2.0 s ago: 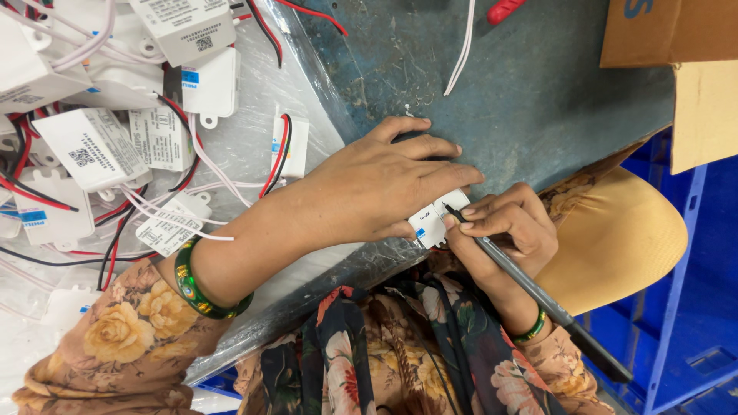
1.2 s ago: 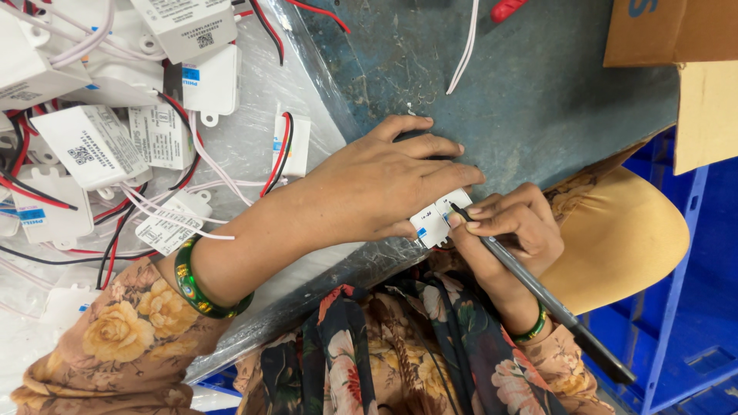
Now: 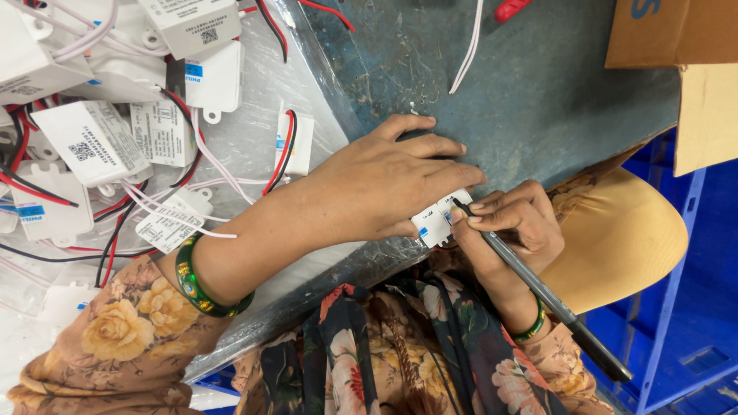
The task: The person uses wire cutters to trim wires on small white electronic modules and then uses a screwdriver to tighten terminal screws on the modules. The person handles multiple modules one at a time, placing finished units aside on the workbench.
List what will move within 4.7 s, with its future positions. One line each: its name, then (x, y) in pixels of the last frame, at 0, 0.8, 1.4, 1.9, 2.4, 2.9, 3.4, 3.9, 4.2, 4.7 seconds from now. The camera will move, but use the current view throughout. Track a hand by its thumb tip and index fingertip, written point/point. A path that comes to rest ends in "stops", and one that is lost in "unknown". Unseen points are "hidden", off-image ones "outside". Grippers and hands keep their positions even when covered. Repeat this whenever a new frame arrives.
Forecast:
black fine-tip marker pen: (541, 289) (546, 287) (546, 288) (584, 293) (663, 332) (728, 385) (712, 358) (696, 338) (707, 332) (701, 323)
pair of white wired modules: (442, 218) (442, 217) (442, 216) (446, 218) (460, 165) outside stops
white wired module with blue sticker: hidden hidden hidden hidden hidden hidden hidden (396, 77) (467, 88) (505, 97)
white wired module with blue sticker: (295, 143) (295, 143) (295, 143) (295, 143) (295, 143) (295, 143) (295, 143) (371, 174) (395, 208) (395, 208)
white wired module with QR label: (191, 21) (191, 21) (191, 21) (191, 21) (191, 21) (191, 21) (191, 21) outside outside outside
white wired module with blue sticker: (213, 77) (213, 77) (213, 77) (213, 77) (213, 77) (175, 23) outside hidden hidden hidden
left hand: (412, 236)/(477, 178) (422, 233)/(475, 177) (418, 232)/(476, 178) (412, 237)/(480, 179) (432, 202)/(508, 136) unknown
right hand: (454, 213)/(478, 223) (459, 210)/(484, 223) (458, 210)/(483, 223) (516, 219)/(531, 228) (601, 247)/(612, 262) (658, 290)/(689, 309) (609, 267)/(637, 286) (594, 250)/(625, 264) (605, 249)/(631, 259) (592, 261)/(606, 262)

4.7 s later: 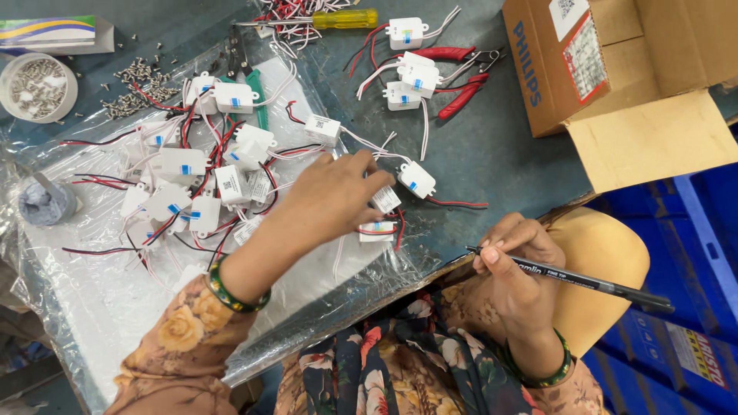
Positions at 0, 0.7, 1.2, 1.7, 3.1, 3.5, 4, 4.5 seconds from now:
black fine-tip marker pen: (571, 278) (569, 278) (573, 285) (574, 282) (581, 266) (569, 255) (566, 256) (578, 260)
white wired module with blue sticker: (416, 179) (416, 179) (416, 179) (416, 179) (455, 199) (451, 187) (453, 191) (461, 198)
white wired module with blue sticker: (385, 199) (405, 212) (418, 213) (418, 213) (418, 213) (452, 211) (446, 211) (454, 218)
white wired module with blue sticker: (376, 231) (376, 231) (376, 231) (413, 242) (442, 242) (440, 235) (439, 238) (448, 243)
left hand: (375, 218)/(384, 183) (406, 185)/(390, 189) (378, 263)/(372, 231) (388, 255)/(397, 239) (423, 257)/(456, 184) (424, 240)/(427, 224) (418, 258)/(450, 188) (431, 254)/(462, 195)
right hand: (488, 250)/(500, 251) (488, 250)/(500, 253) (490, 258)/(501, 261) (493, 254)/(504, 255) (523, 229)/(530, 237) (504, 230)/(510, 239) (502, 231)/(507, 240) (520, 228)/(527, 233)

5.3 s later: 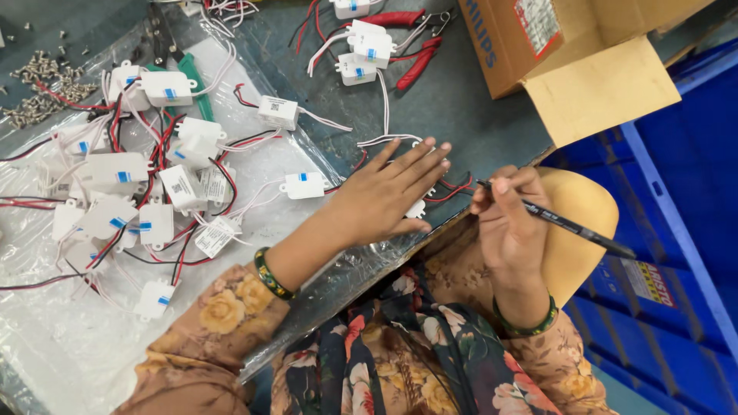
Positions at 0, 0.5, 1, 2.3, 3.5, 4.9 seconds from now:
black fine-tip marker pen: (556, 219) (540, 223) (541, 217) (493, 273) (464, 281) (463, 275)
white wired module with blue sticker: (429, 167) (432, 170) (429, 163) (431, 199) (425, 202) (424, 203)
white wired module with blue sticker: (419, 188) (419, 189) (420, 186) (418, 212) stops
white wired module with blue sticker: (414, 209) (407, 209) (412, 209) (406, 229) (403, 234) (404, 236)
left hand: (429, 233)/(445, 162) (396, 231)/(435, 150) (424, 167)/(435, 137) (399, 243)/(440, 191) (394, 240)/(435, 196) (395, 243)/(435, 197)
right hand: (503, 184)/(509, 188) (481, 198)/(490, 194) (495, 183)/(504, 184) (412, 244)/(431, 248) (400, 241)/(417, 244) (400, 242)/(414, 241)

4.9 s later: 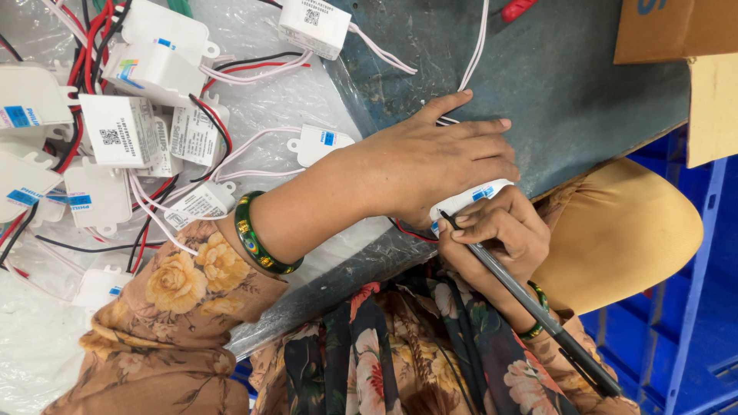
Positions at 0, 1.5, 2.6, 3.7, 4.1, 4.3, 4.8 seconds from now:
black fine-tip marker pen: (529, 303) (528, 305) (531, 302) (535, 301) (550, 298) (547, 295) (550, 289)
right hand: (442, 226)/(467, 235) (444, 224)/(468, 234) (447, 221)/(473, 234) (447, 220)/(474, 233) (466, 215)/(490, 230) (465, 211)/(489, 226) (462, 210)/(488, 222)

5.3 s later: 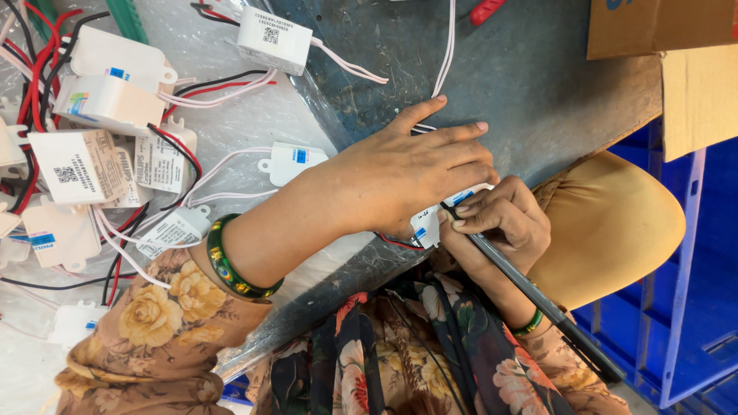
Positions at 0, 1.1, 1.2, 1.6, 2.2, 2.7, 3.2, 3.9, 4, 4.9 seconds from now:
black fine-tip marker pen: (530, 293) (538, 292) (545, 292) (535, 293) (546, 290) (536, 291) (540, 293) (544, 292) (542, 290) (556, 283)
left hand: (410, 222)/(488, 176) (409, 223)/(484, 177) (406, 221)/(484, 177) (413, 220)/(487, 178) (409, 220)/(487, 178) (409, 220)/(485, 176) (409, 222)/(487, 177) (407, 222)/(484, 180) (407, 221)/(486, 180) (405, 249)/(488, 178)
right hand: (442, 212)/(469, 225) (447, 212)/(470, 226) (454, 210)/(478, 226) (448, 211)/(472, 226) (453, 210)/(475, 224) (448, 211)/(472, 223) (451, 212)/(474, 225) (453, 211)/(475, 224) (453, 212)/(475, 224) (462, 205)/(488, 218)

